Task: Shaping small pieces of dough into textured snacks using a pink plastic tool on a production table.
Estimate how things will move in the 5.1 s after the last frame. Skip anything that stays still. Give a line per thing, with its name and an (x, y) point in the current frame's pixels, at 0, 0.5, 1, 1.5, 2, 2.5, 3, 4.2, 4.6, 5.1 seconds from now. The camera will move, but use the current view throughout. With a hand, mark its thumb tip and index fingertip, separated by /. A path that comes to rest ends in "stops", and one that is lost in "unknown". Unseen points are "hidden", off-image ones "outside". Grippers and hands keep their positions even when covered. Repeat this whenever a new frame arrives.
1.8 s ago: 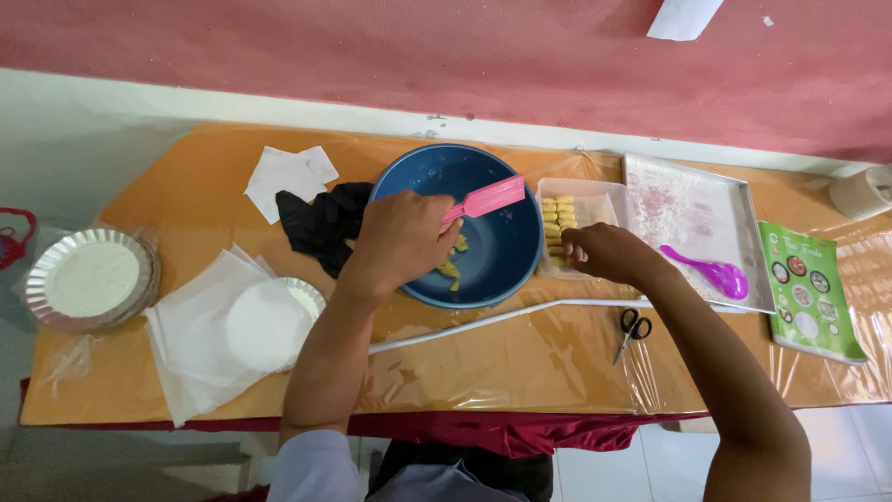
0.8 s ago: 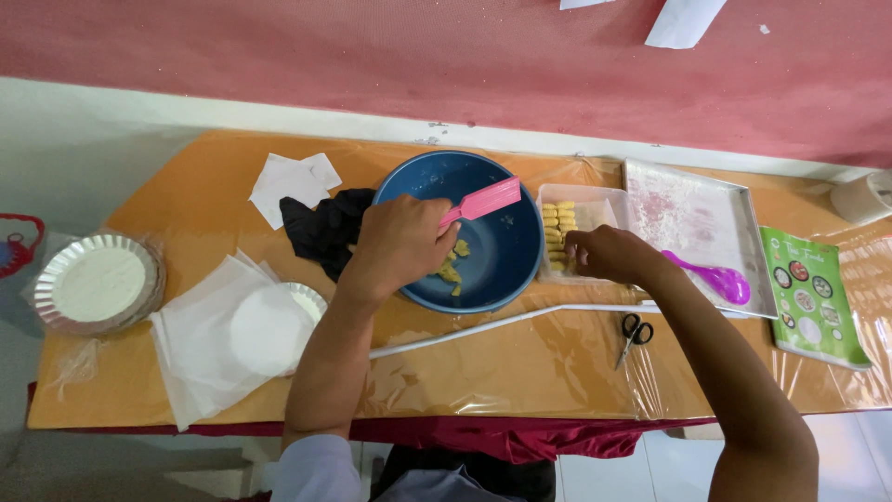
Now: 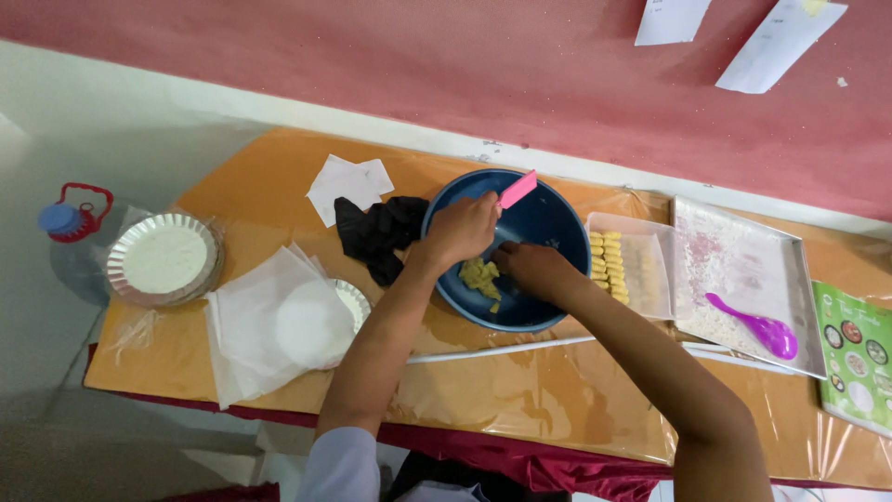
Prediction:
pink ridged plastic paddle: (513, 192) (509, 187) (506, 191) (505, 192) (517, 197) (567, 221) (591, 221) (600, 239) stops
small yellow dough piece: hidden (513, 231) (547, 209) (555, 208) (553, 216) (571, 225) (588, 227) (598, 242) (591, 246) (587, 246)
left hand: (496, 212)/(493, 208) (496, 200)/(490, 215) (493, 203)/(489, 218) (489, 203)/(489, 216) (502, 206)/(501, 223) (549, 228)/(545, 248) (576, 235)/(569, 257) (578, 252)/(568, 274) (572, 262)/(569, 275) (564, 268)/(565, 272)
right hand: (518, 280)/(500, 261) (518, 244)/(513, 226) (546, 212)/(542, 194) (553, 213)/(550, 199) (547, 214)/(548, 206) (563, 227)/(569, 217) (601, 218)/(568, 224) (584, 232)/(562, 262) (584, 238)/(561, 266) (580, 242)/(572, 270)

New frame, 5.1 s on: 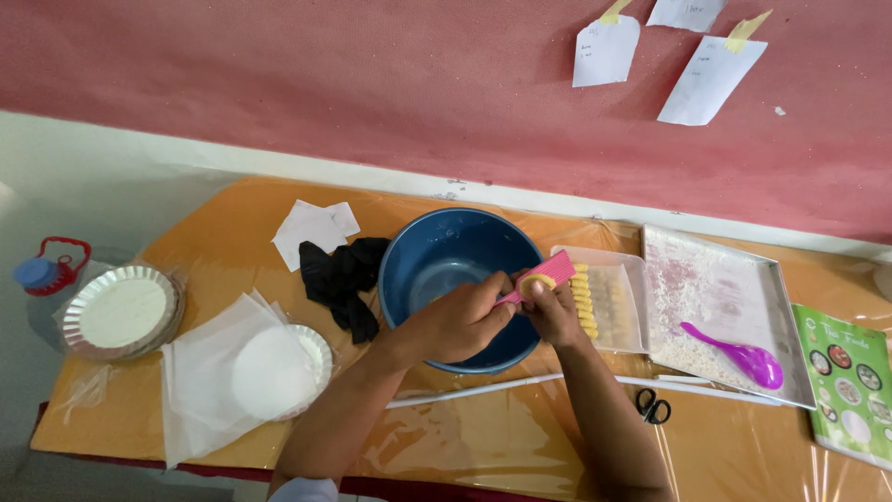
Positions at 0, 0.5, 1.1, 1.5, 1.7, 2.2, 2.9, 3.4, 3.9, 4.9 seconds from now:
pink ridged plastic paddle: (541, 276) (537, 269) (531, 232) (492, 240) (493, 238) (491, 238) (487, 250) stops
small yellow dough piece: (538, 280) (533, 276) (530, 239) (499, 249) (500, 248) (495, 244) (495, 257) stops
left hand: (508, 304)/(511, 308) (504, 296)/(505, 298) (498, 268)/(480, 271) (502, 256)/(488, 235) (500, 250)/(485, 244) (496, 237)/(480, 251) (498, 261)/(485, 248) (507, 270)/(488, 248) (497, 256)/(485, 254) (499, 254)/(488, 255)
right hand: (530, 276)/(526, 305) (528, 281)/(522, 305) (524, 247)/(517, 247) (503, 259)/(494, 262) (503, 258)/(493, 262) (503, 254)/(492, 258) (505, 269)/(498, 276) (508, 273)/(499, 280) (504, 274)/(495, 283) (511, 277)/(492, 279)

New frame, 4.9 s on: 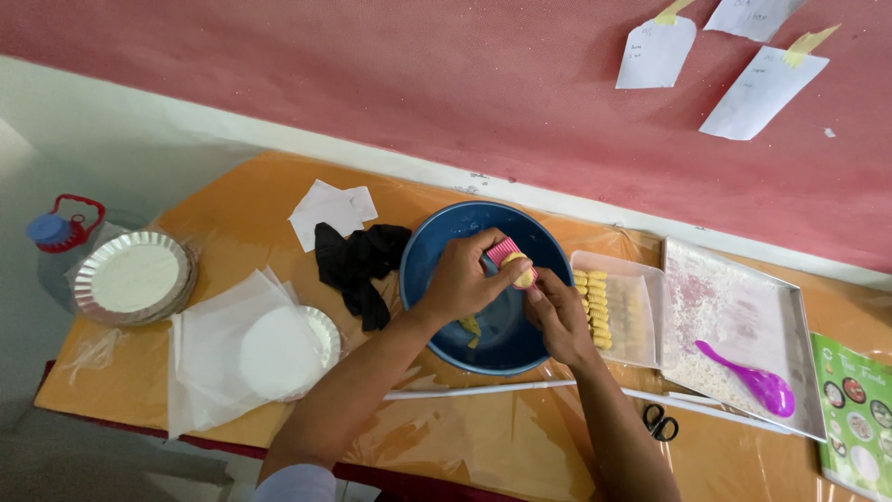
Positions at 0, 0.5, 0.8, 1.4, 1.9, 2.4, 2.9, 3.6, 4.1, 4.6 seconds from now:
left hand: (525, 263)/(513, 262) (531, 260)/(526, 268) (531, 265)/(522, 268) (540, 271)/(524, 287) (536, 268)/(530, 279) (537, 278)/(527, 276) (537, 276)/(534, 247) (532, 267)/(524, 244) (533, 271)/(524, 263) (532, 268)/(520, 249)
right hand: (533, 287)/(513, 286) (529, 286)/(518, 307) (524, 288)/(519, 311) (531, 288)/(515, 301) (538, 286)/(521, 299) (527, 293)/(511, 305) (529, 293)/(512, 305) (534, 290)/(518, 304) stops

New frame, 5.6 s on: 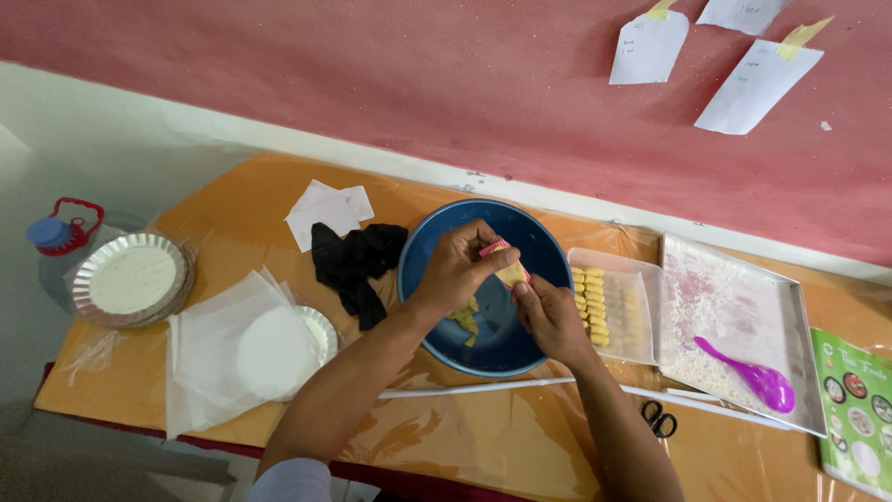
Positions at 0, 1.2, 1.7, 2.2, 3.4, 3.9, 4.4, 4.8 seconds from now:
pink ridged plastic paddle: (507, 265) (513, 262) (517, 260) (521, 259) (524, 259) (515, 246) stops
small yellow dough piece: (509, 268) (514, 260) (517, 258) (521, 256) (524, 255) (512, 239) stops
left hand: (516, 251)/(502, 253) (515, 250)/(506, 251) (512, 246)/(513, 248) (516, 248)/(507, 230) (524, 259)/(519, 261) (522, 245)/(518, 248) (527, 261)/(522, 261) (522, 260)/(516, 257)
right hand: (522, 282)/(514, 311) (527, 279)/(516, 307) (530, 278)/(520, 305) (534, 274)/(522, 302) (539, 278)/(521, 301) (535, 280)/(516, 287) stops

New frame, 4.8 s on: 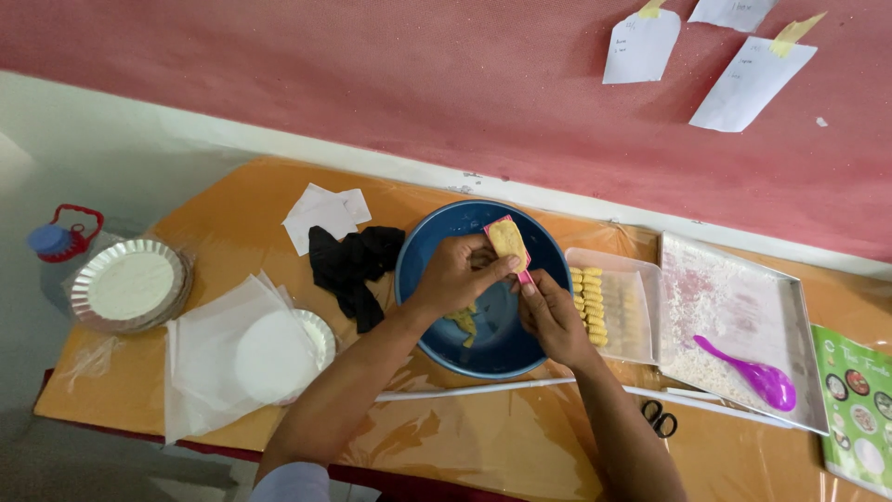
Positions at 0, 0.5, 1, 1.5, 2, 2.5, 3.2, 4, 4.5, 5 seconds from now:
left hand: (518, 261)/(513, 258) (522, 262)/(513, 255) (520, 266)/(519, 247) (520, 268)/(520, 249) (522, 261)/(519, 240) (507, 236)/(506, 233) (500, 232)/(504, 228) (496, 230)/(499, 229) (492, 228)/(501, 232) (505, 242)/(506, 252)

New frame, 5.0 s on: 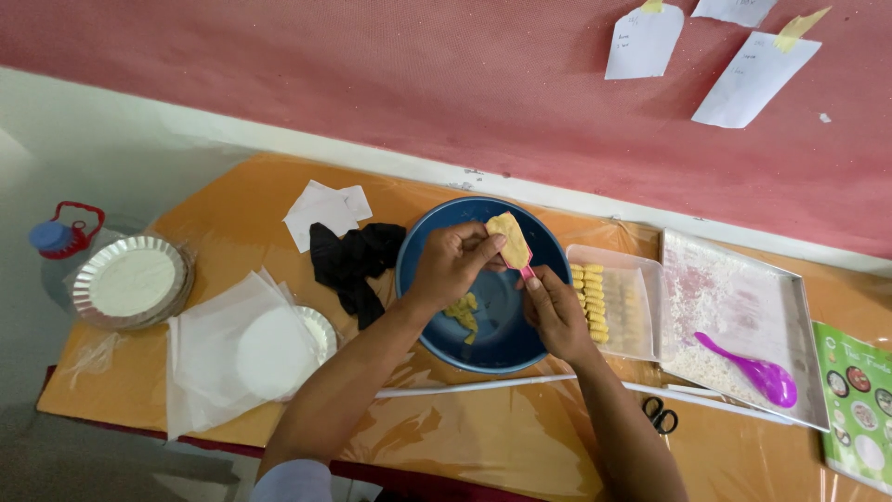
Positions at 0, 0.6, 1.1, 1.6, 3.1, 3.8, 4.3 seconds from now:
left hand: (505, 239)/(506, 249) (514, 241)/(508, 256) (519, 252)/(518, 248) (520, 261)/(512, 252) (526, 266)/(513, 237) (537, 278)/(484, 191) (529, 271)/(478, 181)

